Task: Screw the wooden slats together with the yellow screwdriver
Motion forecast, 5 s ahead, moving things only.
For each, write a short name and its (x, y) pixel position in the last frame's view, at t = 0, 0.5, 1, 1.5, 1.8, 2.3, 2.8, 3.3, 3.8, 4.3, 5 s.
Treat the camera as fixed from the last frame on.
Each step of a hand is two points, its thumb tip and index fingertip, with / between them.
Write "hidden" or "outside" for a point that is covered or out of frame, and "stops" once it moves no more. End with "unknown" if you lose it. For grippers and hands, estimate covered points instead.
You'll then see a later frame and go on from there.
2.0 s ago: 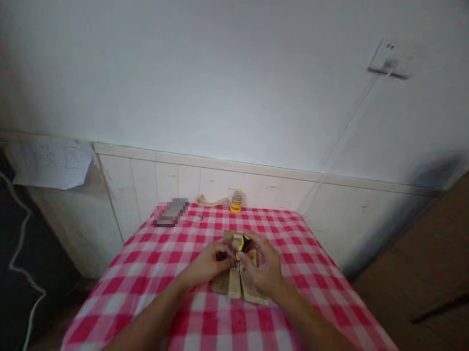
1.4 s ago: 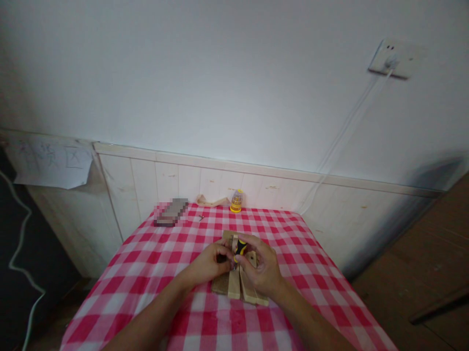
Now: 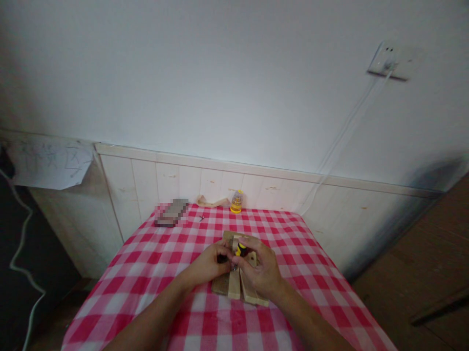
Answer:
yellow and black screwdriver: (240, 251) (243, 250) (240, 252) (240, 251) (241, 251) (240, 250) (248, 238) (245, 235) stops
left hand: (239, 265)/(239, 267) (239, 266)/(237, 268) (238, 265)/(236, 267) (239, 265)/(237, 267) (239, 265)/(237, 267) (239, 265)/(237, 267) (237, 261)/(235, 257) (232, 258)/(238, 252) stops
right hand: (236, 255)/(240, 240) (234, 255)/(239, 237) (243, 254)/(237, 237) (239, 253)/(237, 236) (238, 253)/(237, 237) (241, 254)/(238, 236) (247, 242)/(252, 224) (244, 240)/(246, 222) stops

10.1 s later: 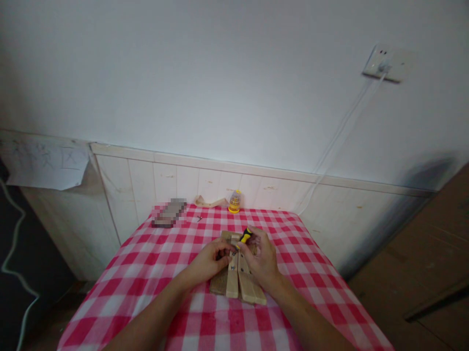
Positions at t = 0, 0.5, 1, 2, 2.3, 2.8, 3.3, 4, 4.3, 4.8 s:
yellow and black screwdriver: (245, 237) (245, 237) (242, 239) (242, 239) (243, 239) (246, 237) (244, 247) (240, 251) (238, 254) (237, 254)
left hand: (231, 258)/(235, 253) (231, 257)/(235, 253) (230, 258)/(236, 252) (231, 258)/(236, 252) (232, 257)/(236, 252) (231, 258)/(235, 253) (235, 262)/(233, 263) stops
right hand: (243, 241)/(246, 226) (242, 241)/(246, 227) (243, 244)/(244, 229) (244, 245)/(245, 230) (243, 243)/(244, 229) (241, 241)/(246, 227) (242, 251)/(247, 234) (235, 255)/(240, 242) (230, 259)/(232, 245) (239, 256)/(234, 240)

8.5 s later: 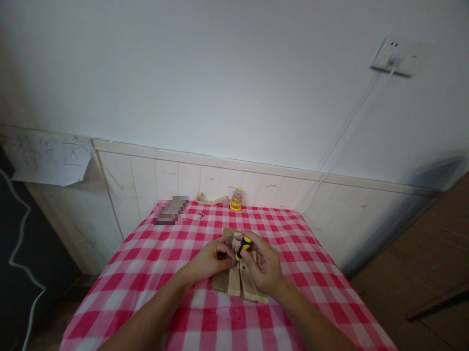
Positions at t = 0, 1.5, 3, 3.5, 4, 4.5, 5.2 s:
yellow and black screwdriver: (243, 248) (241, 249) (246, 246) (243, 248) (241, 248) (246, 239) (246, 231)
left hand: (238, 262)/(237, 263) (237, 263)/(237, 264) (240, 263)/(237, 264) (237, 262)/(237, 264) (237, 263)/(238, 264) (230, 250)/(235, 245) (227, 255)/(237, 249)
right hand: (244, 251)/(242, 232) (243, 252)/(239, 234) (237, 252)/(242, 235) (241, 251)/(240, 234) (241, 252)/(239, 233) (243, 243)/(249, 224) (243, 236)/(248, 217)

